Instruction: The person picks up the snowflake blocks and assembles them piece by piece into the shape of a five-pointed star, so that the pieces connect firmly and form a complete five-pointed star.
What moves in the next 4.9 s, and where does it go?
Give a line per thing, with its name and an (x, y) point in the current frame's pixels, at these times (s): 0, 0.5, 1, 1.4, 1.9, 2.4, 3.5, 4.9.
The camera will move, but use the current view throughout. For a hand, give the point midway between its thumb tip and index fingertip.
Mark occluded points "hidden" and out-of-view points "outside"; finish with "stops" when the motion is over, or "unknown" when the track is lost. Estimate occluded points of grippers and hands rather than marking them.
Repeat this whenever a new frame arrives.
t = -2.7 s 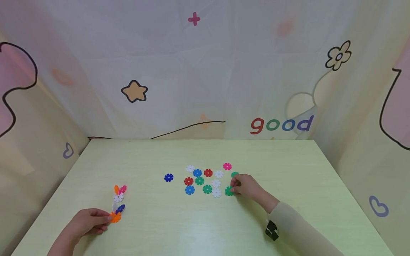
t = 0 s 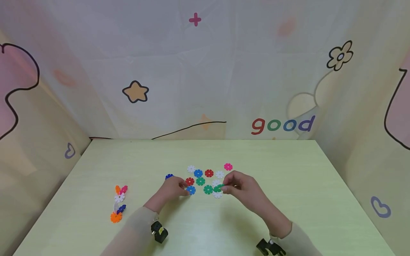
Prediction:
green snowflake block: (218, 188) (222, 188) (222, 187) (220, 189) (215, 190) (214, 189) (202, 189) (201, 195)
light blue snowflake block: (191, 191) (191, 191) (194, 189) (197, 185) (201, 189) (204, 189) (192, 190) (191, 194)
left hand: (192, 187) (194, 187) (196, 186) (199, 183) (203, 185) (205, 186) (195, 186) (194, 189)
right hand: (223, 183) (226, 182) (227, 183) (225, 184) (220, 185) (217, 184) (215, 181) (237, 172)

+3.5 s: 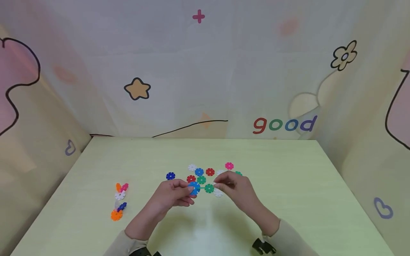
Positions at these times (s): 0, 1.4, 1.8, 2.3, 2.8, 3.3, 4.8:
green snowflake block: (203, 188) (202, 194) (203, 194) (202, 195) (202, 194) (203, 197) (210, 203)
light blue snowflake block: (193, 188) (192, 193) (193, 193) (192, 192) (192, 191) (194, 194) (203, 197)
green snowflake block: (238, 174) (238, 174) (238, 175) (238, 177) (235, 175) (230, 177) (214, 195)
left hand: (196, 185) (195, 188) (196, 188) (195, 186) (194, 185) (196, 187) (204, 189)
right hand: (216, 180) (238, 171) (237, 172) (238, 172) (236, 170) (233, 173) (217, 190)

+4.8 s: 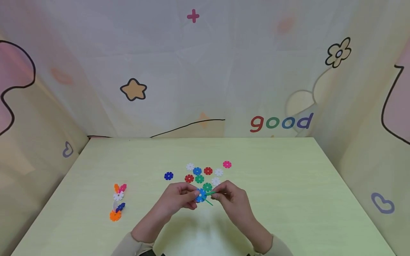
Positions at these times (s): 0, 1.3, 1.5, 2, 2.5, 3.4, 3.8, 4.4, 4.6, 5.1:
green snowflake block: (208, 202) (209, 203) (210, 202) (204, 204) (186, 195) (179, 192) (165, 182) (148, 177) (145, 180) (141, 183)
light blue snowflake block: (201, 196) (201, 197) (202, 196) (195, 200) (177, 195) (170, 194) (158, 188) (145, 184) (141, 186) (137, 191)
green snowflake block: (210, 193) (211, 196) (212, 194) (204, 196) (184, 188) (177, 186) (159, 179) (142, 177) (139, 180) (134, 184)
left hand: (202, 188) (204, 190) (204, 190) (197, 193) (181, 189) (173, 190) (163, 184) (150, 181) (146, 184) (141, 189)
right hand: (214, 189) (215, 191) (215, 190) (212, 191) (224, 173) (229, 162) (228, 162) (228, 164) stops

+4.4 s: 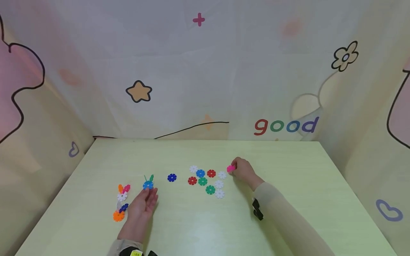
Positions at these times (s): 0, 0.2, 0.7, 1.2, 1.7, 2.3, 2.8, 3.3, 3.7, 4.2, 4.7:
green snowflake block: (152, 178) (149, 181) (144, 184) stops
light blue snowflake block: (148, 186) (145, 187) (140, 192) stops
green snowflake block: (145, 178) (142, 181) (138, 185) stops
pink snowflake block: (231, 169) (231, 170) (231, 171) (232, 170) (233, 172) (232, 172) (234, 176) (236, 182) (237, 183) (241, 183) (231, 191)
left hand: (154, 182) (149, 185) (144, 191) (149, 192) (194, 186) (203, 185) (204, 184) (209, 185) stops
right hand: (232, 167) (232, 167) (232, 168) (232, 168) (236, 168) (235, 169) (238, 173) (239, 177) (240, 178) (243, 179) (234, 187)

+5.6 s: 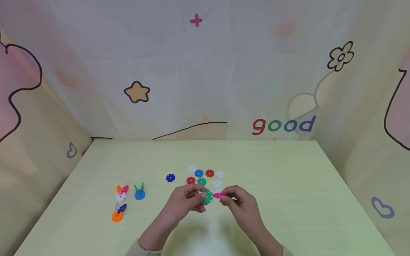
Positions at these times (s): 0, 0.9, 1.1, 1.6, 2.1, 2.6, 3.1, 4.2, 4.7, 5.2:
pink snowflake block: (218, 195) (214, 201) (213, 197) (199, 197) (198, 200) (201, 199) (205, 201) (207, 204) (207, 206) (210, 203)
green snowflake block: (206, 197) (207, 202) (205, 199) (191, 194) (190, 197) (193, 196) (196, 197) (199, 198) stops
white snowflake block: (218, 193) (218, 193) (218, 193) (218, 193) (218, 193) (219, 196) (210, 189) (209, 196) stops
left hand: (209, 187) (210, 194) (209, 191) (194, 186) (193, 188) (196, 188) (199, 189) (202, 189) stops
right hand: (221, 191) (217, 196) (217, 194) (220, 185) (219, 188) (221, 190) (214, 184) (211, 192) stops

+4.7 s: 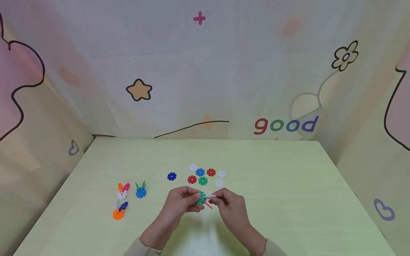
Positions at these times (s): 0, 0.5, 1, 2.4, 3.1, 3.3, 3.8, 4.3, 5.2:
pink snowflake block: (208, 205) (211, 202) (208, 207) (165, 201) (153, 204) (152, 206) (148, 207) (147, 205) hidden
green snowflake block: (201, 198) (203, 198) (199, 204) (158, 207) (147, 211) (145, 212) (142, 213) (141, 211) hidden
white snowflake block: (211, 197) (211, 194) (207, 198) (160, 197) (148, 202) (147, 204) (143, 205) (140, 203) hidden
left hand: (204, 190) (206, 189) (202, 196) (161, 201) (151, 206) (149, 207) (147, 208) (145, 208) (156, 196)
right hand: (211, 193) (212, 191) (209, 194) (222, 177) (220, 178) (220, 178) (220, 179) (221, 180) (224, 178)

